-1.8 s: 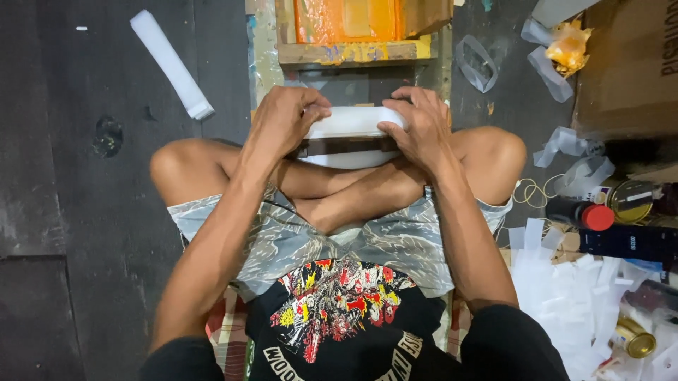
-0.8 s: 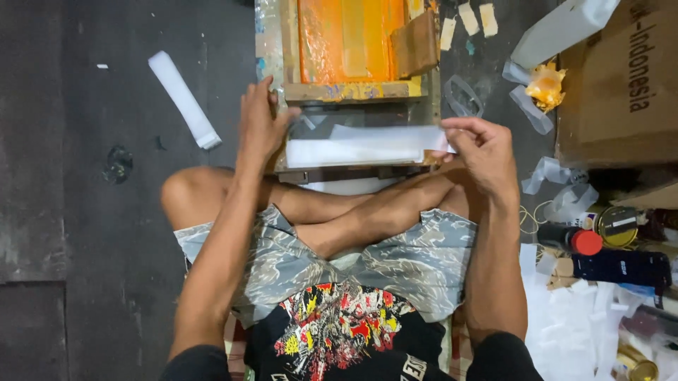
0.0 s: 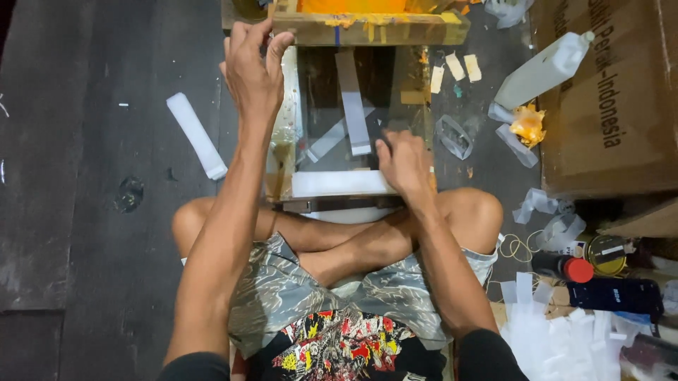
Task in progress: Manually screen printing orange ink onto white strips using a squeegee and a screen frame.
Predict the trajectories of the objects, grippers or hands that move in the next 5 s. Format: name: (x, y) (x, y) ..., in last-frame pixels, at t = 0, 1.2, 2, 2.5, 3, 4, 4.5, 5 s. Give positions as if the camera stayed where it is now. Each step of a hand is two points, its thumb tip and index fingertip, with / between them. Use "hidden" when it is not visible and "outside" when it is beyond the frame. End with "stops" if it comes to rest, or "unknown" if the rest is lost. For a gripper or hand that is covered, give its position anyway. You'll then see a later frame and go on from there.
translucent white strip: (353, 103) (353, 87) (352, 87) (350, 86) (350, 89) hidden hidden hidden
wooden screen frame with orange ink: (366, 11) outside outside outside (357, 27) (347, 64) (339, 54) (339, 54)
wooden squeegee: (404, 94) (404, 94) (404, 94) (404, 94) (404, 94) (404, 94) (351, 31) (347, 94)
left hand: (295, 34)/(277, 23) (291, 24)/(275, 14) (289, 26)/(275, 18) (289, 28)/(273, 19) (294, 69)/(276, 62) (310, 86)/(290, 87) stops
right hand: (381, 145)/(385, 135) (343, 151)/(353, 129) (342, 150)/(353, 127) (345, 146)/(355, 125) (353, 159)/(351, 157) (409, 115)/(434, 99) (361, 48)/(361, 36) (362, 108)/(353, 99)

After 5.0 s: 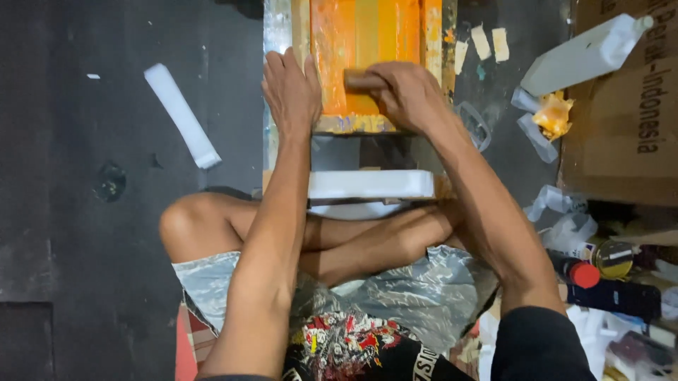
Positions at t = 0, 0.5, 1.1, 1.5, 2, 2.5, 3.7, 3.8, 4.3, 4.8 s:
wooden squeegee: (371, 80) (411, 126) (394, 88) (401, 136) outside (387, 150) outside (421, 39) (514, 115) (444, 25)
left hand: (309, 60)/(295, 53) (305, 53)/(293, 49) (300, 48)/(292, 46) (300, 41)/(293, 32) (302, 56)/(298, 55) (296, 49)/(291, 47) (297, 50)/(290, 43) (296, 48)/(292, 46) (299, 34)/(296, 35) (305, 63)/(303, 64)
right hand: (379, 91)/(369, 79) (388, 75)/(390, 82) (373, 60)/(378, 72) (388, 105)/(377, 87) (372, 8)/(370, 2) (386, 118)/(369, 94) (375, 28)/(365, 9) (376, 53)/(368, 38) (387, 94)/(385, 76) (393, 42)/(386, 14)

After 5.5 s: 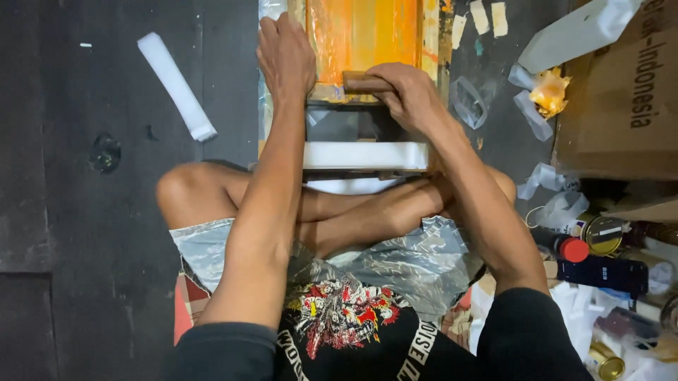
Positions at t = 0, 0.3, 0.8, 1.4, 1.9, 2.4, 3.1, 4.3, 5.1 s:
wooden squeegee: (370, 83) (368, 66) outside (368, 87) outside (364, 68) outside outside (363, 76)
left hand: (295, 25)/(291, 21) (293, 30)/(291, 28) (296, 36)/(292, 37) (294, 33)/(289, 27) (300, 45)/(294, 42) (296, 23)/(288, 20) (297, 40)/(291, 38) (295, 47)/(291, 43) (295, 25)/outside
right hand: (385, 95)/(369, 72) (382, 83)/(371, 58) (377, 11)/outside (385, 100)/(368, 79) (379, 8)/outside (380, 70)/(359, 65) (378, 1)/outside (385, 7)/outside (376, 90)/(363, 67)

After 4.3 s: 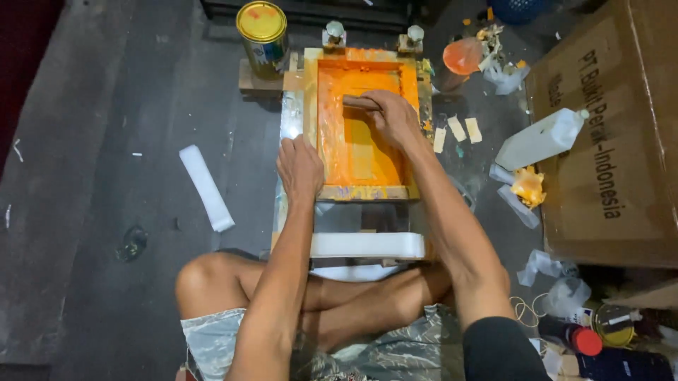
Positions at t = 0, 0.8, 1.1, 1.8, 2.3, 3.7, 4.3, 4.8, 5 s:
wooden squeegee: (366, 103) (365, 186) (376, 160) (364, 177) (372, 135) (422, 161) (448, 173) stops
left hand: (309, 145)/(306, 143) (309, 129)/(293, 107) (313, 147)/(301, 127) (307, 129)/(296, 107) (314, 140)/(303, 123) (307, 140)/(298, 119) (306, 147)/(301, 137) (322, 191)/(303, 168) (321, 166)/(299, 147)
right hand: (380, 116)/(366, 99) (378, 178)/(365, 161) (385, 148)/(369, 130) (379, 170)/(365, 152) (381, 133)/(366, 126) (412, 159)/(429, 137) (417, 166)/(440, 152) (430, 182)/(438, 168) (434, 184)/(440, 170)

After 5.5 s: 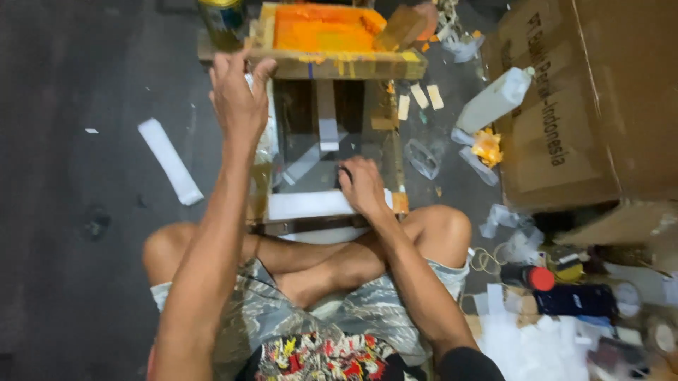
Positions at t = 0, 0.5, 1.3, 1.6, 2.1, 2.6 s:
translucent white strip: (326, 106) (316, 107) (362, 187) (375, 156) (194, 120) (147, 156)
wooden screen frame with orange ink: (331, 37) (325, 42) (331, 75) (322, 81) (323, 87) (323, 87)
left hand: (274, 62)/(254, 53) (267, 45)/(245, 39) (282, 118)/(265, 112) (284, 149)/(266, 139) (239, 140)/(259, 152) (191, 175)/(205, 187)
right hand: (343, 175)/(340, 167) (326, 161)/(330, 154) (410, 182)/(411, 173) (405, 152)/(408, 133) (262, 180)/(249, 173) (199, 171)/(203, 168)

